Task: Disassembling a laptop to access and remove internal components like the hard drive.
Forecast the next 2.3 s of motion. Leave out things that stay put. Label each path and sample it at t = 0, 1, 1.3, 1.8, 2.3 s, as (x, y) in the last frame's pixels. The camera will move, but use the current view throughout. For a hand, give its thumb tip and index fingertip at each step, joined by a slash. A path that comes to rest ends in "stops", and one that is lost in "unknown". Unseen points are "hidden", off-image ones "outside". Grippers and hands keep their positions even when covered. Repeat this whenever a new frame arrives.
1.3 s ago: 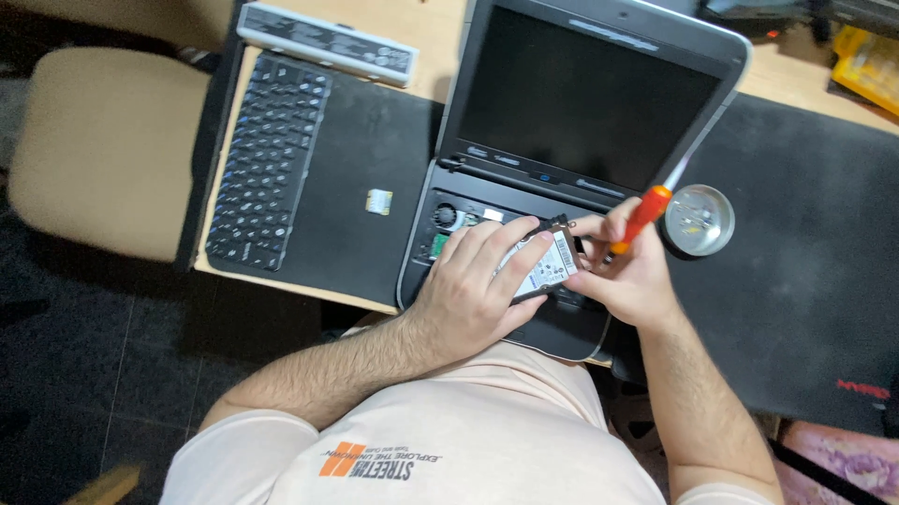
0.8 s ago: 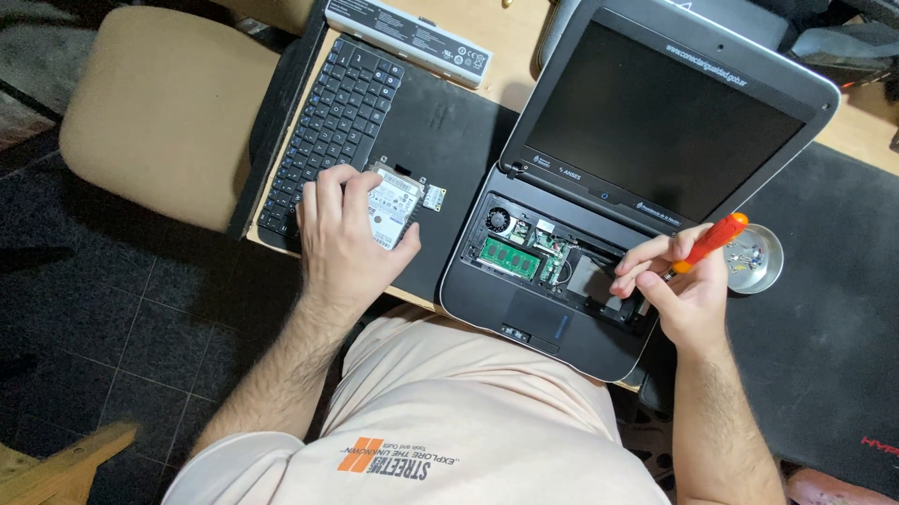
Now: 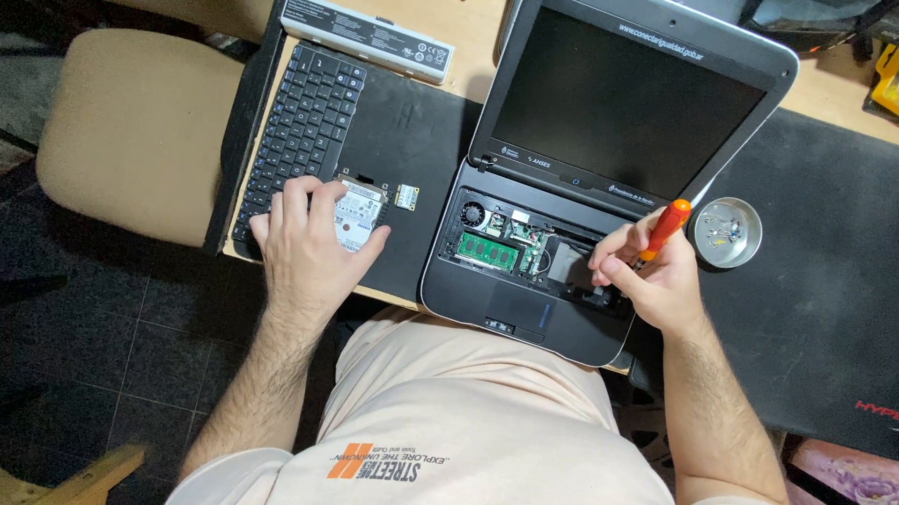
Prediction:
left hand: (379, 236)/(342, 193) (380, 227)/(329, 166) (375, 222)/(324, 165) (372, 220)/(319, 161) (409, 215)/(410, 184)

